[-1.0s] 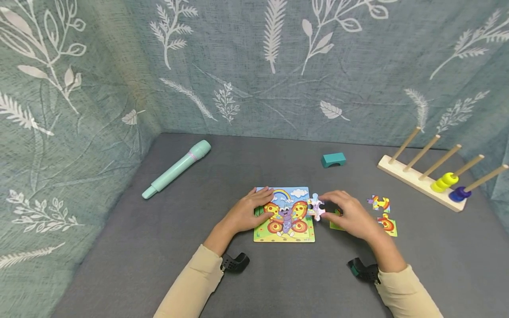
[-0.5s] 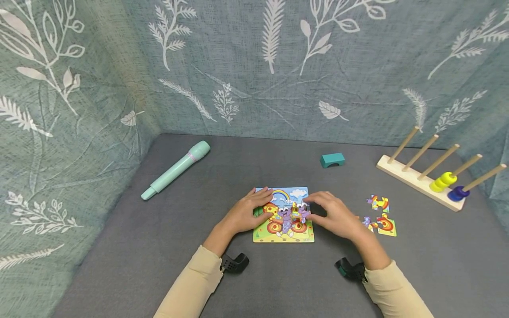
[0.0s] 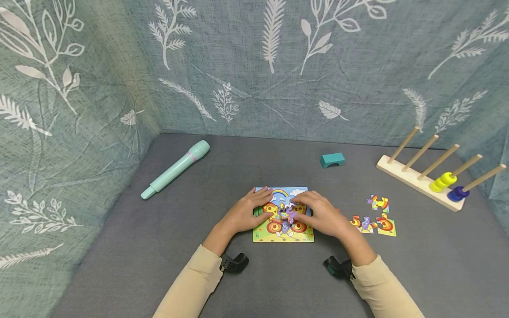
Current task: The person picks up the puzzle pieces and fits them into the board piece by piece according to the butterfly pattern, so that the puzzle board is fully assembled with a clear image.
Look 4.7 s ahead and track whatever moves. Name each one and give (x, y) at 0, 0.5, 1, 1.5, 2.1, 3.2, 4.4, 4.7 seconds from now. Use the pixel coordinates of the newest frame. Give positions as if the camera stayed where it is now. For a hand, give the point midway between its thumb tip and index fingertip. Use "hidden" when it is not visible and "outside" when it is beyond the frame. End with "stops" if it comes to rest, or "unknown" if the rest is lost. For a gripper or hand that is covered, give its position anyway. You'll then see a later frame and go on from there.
right hand: (280, 207) (273, 209) (273, 210) (273, 211) (273, 211) (280, 207) (369, 196) (371, 197)

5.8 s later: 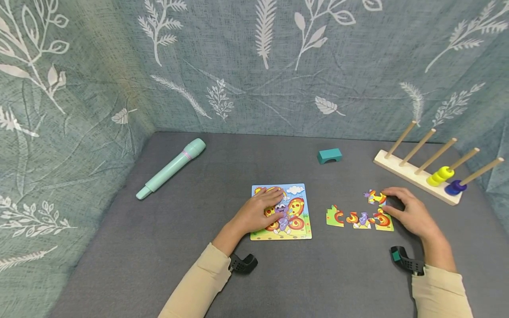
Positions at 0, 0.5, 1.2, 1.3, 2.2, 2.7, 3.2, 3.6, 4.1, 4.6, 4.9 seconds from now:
yellow upper wing puzzle piece: (376, 198) (378, 195) (358, 194) (356, 194) (324, 199) (313, 201) (302, 205) (297, 207) (296, 209) stops
right hand: (367, 198) (369, 194) (351, 194) (348, 194) (318, 198) (307, 200) (296, 202) (291, 204) (288, 206) stops

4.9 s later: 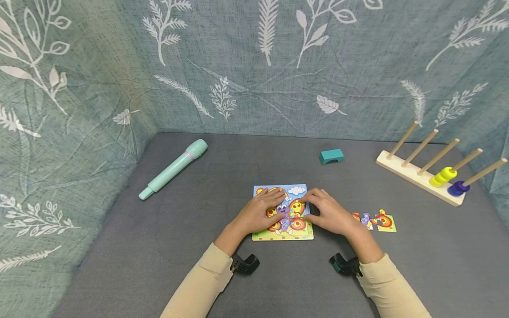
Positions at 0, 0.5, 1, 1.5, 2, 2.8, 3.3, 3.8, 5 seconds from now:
green corner puzzle piece: (338, 216) (338, 216) (338, 216) (338, 216) (338, 216) (338, 216) (338, 216) (336, 220) (325, 218)
right hand: (290, 207) (288, 208) (282, 208) (282, 208) (282, 208) (314, 209) (325, 216) (326, 216) (316, 215)

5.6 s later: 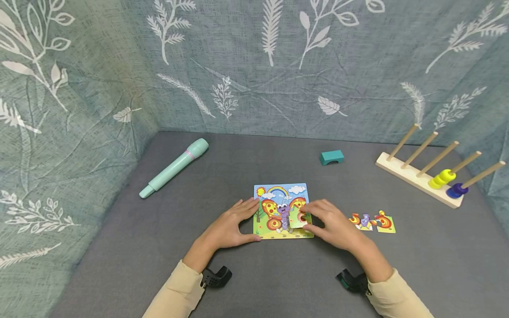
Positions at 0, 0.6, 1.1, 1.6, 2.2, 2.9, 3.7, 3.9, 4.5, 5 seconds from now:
green corner puzzle piece: (298, 218) (276, 223) (267, 225) stops
right hand: (289, 217) (268, 220) (259, 222) (258, 223) (259, 225) (261, 223) (304, 212) (320, 212) (347, 216) (351, 218)

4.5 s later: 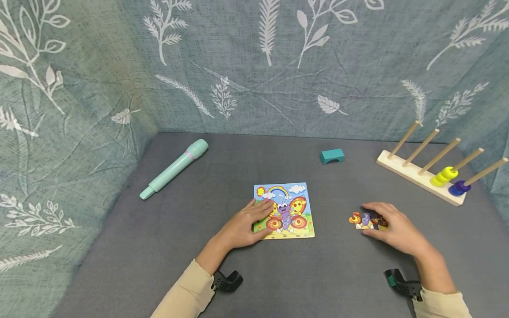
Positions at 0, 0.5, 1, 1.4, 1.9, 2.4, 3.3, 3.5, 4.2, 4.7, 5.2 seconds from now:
purple butterfly body puzzle piece: (363, 221) (363, 220) (359, 219) (352, 219) (344, 220) (328, 221) (288, 222) (284, 224) stops
right hand: (347, 216) (351, 218) (348, 217) (343, 216) (335, 217) (320, 218) (280, 219) (276, 221) stops

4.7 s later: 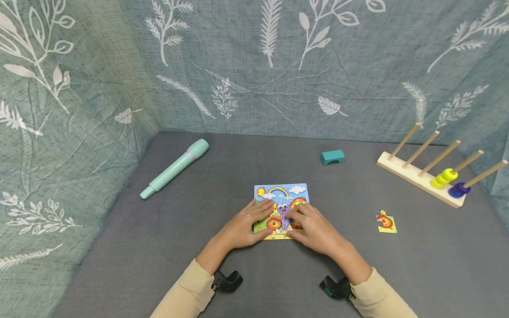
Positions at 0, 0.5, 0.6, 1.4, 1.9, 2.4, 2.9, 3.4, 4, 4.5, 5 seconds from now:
orange wing corner puzzle piece: (387, 223) (387, 223) (387, 223) (387, 223) (387, 223) (387, 223) (387, 223) (387, 223) (388, 218) (383, 214) (358, 215)
right hand: (274, 223) (275, 223) (275, 223) (277, 223) (280, 222) (315, 215) (356, 216) (371, 219) (370, 219) (366, 214) (342, 216)

